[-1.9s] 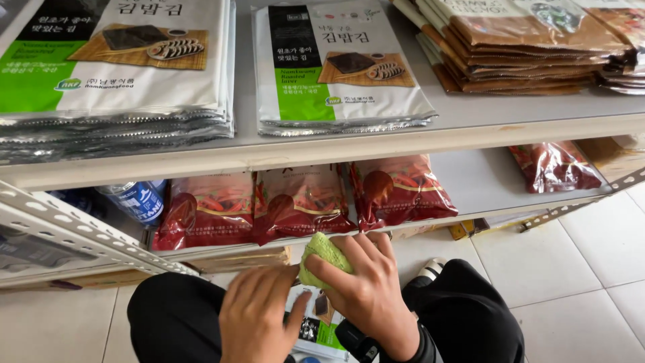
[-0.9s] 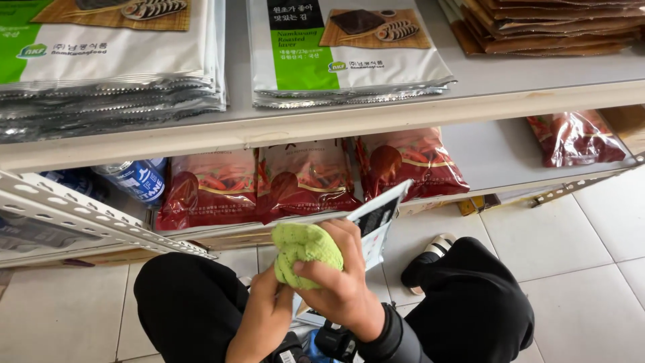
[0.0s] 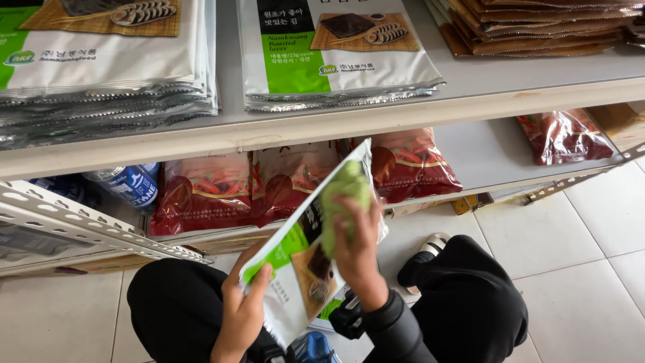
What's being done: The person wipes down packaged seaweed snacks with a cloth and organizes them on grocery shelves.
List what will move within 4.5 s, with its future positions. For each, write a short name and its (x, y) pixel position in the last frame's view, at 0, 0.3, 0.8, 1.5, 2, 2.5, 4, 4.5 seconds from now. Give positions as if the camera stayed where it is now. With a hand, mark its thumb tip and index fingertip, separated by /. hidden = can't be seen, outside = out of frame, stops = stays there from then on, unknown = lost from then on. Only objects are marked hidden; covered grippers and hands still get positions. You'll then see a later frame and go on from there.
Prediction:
green cleaning cloth: (346, 200) (324, 190) (336, 185) (374, 154) (376, 161) (457, 223) (346, 195) (345, 201)
white and green seaweed packet: (310, 250) (323, 220) (350, 216) (356, 215) (357, 216) (397, 242) (360, 203) (357, 202)
left hand: (267, 264)/(270, 242) (277, 240)/(279, 225) (313, 245)/(302, 219) (323, 245)/(319, 231) (326, 251)/(324, 241) (342, 300)/(366, 270) (314, 231)/(302, 221) (313, 231)/(294, 215)
right hand: (337, 214)/(337, 198) (324, 212)/(312, 199) (343, 205)/(325, 194) (379, 177)/(363, 163) (384, 182)/(367, 170) (439, 195)/(444, 165) (322, 212)/(327, 168) (337, 216)/(333, 183)

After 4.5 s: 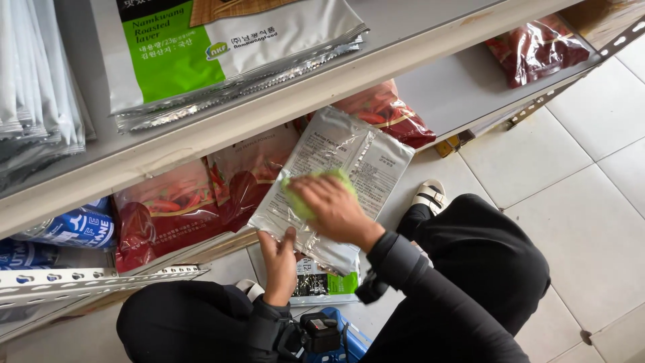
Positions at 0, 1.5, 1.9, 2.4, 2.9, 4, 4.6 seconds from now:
green cleaning cloth: (314, 192) (318, 258) (409, 251) (484, 200) hidden (251, 159) (251, 159)
white and green seaweed packet: (333, 187) (316, 187) (288, 231) (327, 224) (248, 166) hidden (271, 75)
left hand: (290, 228)/(268, 214) (285, 244)/(287, 219) (251, 248)/(222, 219) (252, 279)/(256, 259) (187, 285)/(184, 263) outside (208, 293)/(209, 273)
right hand: (309, 209)/(295, 175) (317, 277)/(294, 238) (380, 260)/(389, 223) (450, 199)/(469, 159) (392, 111)/(373, 107) unknown

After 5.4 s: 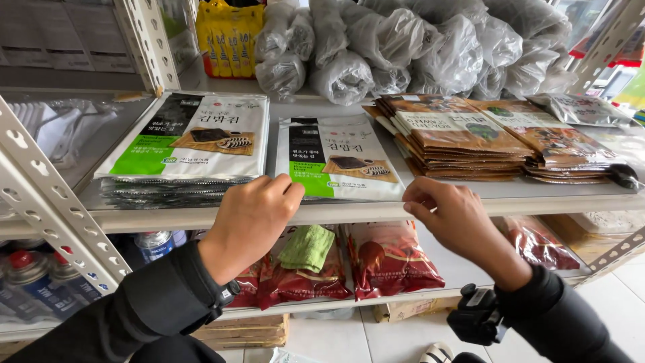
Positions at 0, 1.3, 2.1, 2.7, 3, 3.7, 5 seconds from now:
white and green seaweed packet: (292, 359) (292, 359) (292, 359) (292, 359) (292, 359) (292, 359) outside
left hand: (281, 202)/(284, 204) (294, 169)/(294, 169) (294, 174)/(295, 173) (290, 175)/(292, 175) (288, 183)/(289, 177) (320, 299)/(312, 300) (299, 353)/(292, 345)
right hand: (408, 204)/(411, 199) (402, 177)/(403, 178) (408, 184)/(404, 181) (409, 186)/(401, 184) (407, 192)/(407, 182) (322, 246)/(328, 224) (306, 269)/(313, 254)

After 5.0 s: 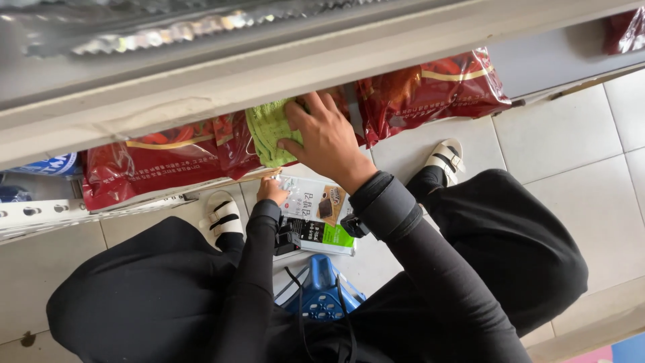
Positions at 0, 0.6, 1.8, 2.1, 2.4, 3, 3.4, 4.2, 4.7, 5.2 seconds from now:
green cleaning cloth: (276, 131) (271, 132) (289, 121) (473, 194) (421, 86) (392, 63) (377, 62) (386, 91) (333, 132) (281, 157)
white and green seaweed packet: (314, 212) (312, 214) (317, 219) (348, 199) (331, 161) (351, 152) (351, 152) (322, 145) (340, 119) (345, 120)
left hand: (288, 192)/(280, 183) (288, 199)/(278, 190) (315, 205)/(310, 210) (262, 193)/(275, 189) (250, 157)/(260, 132) (292, 183)/(285, 154) (295, 187)/(290, 162) (272, 177)/(249, 148) (295, 201)/(275, 158) (288, 200)/(277, 157)
right hand: (280, 145)/(290, 118) (277, 147)/(290, 121) (314, 136)/(310, 69) (464, 225)/(519, 145) (444, 128)/(467, 48) (364, 100)/(373, 58) (368, 102)/(359, 66) (374, 128)/(376, 89) (339, 165)/(335, 125) (285, 195)/(274, 155)

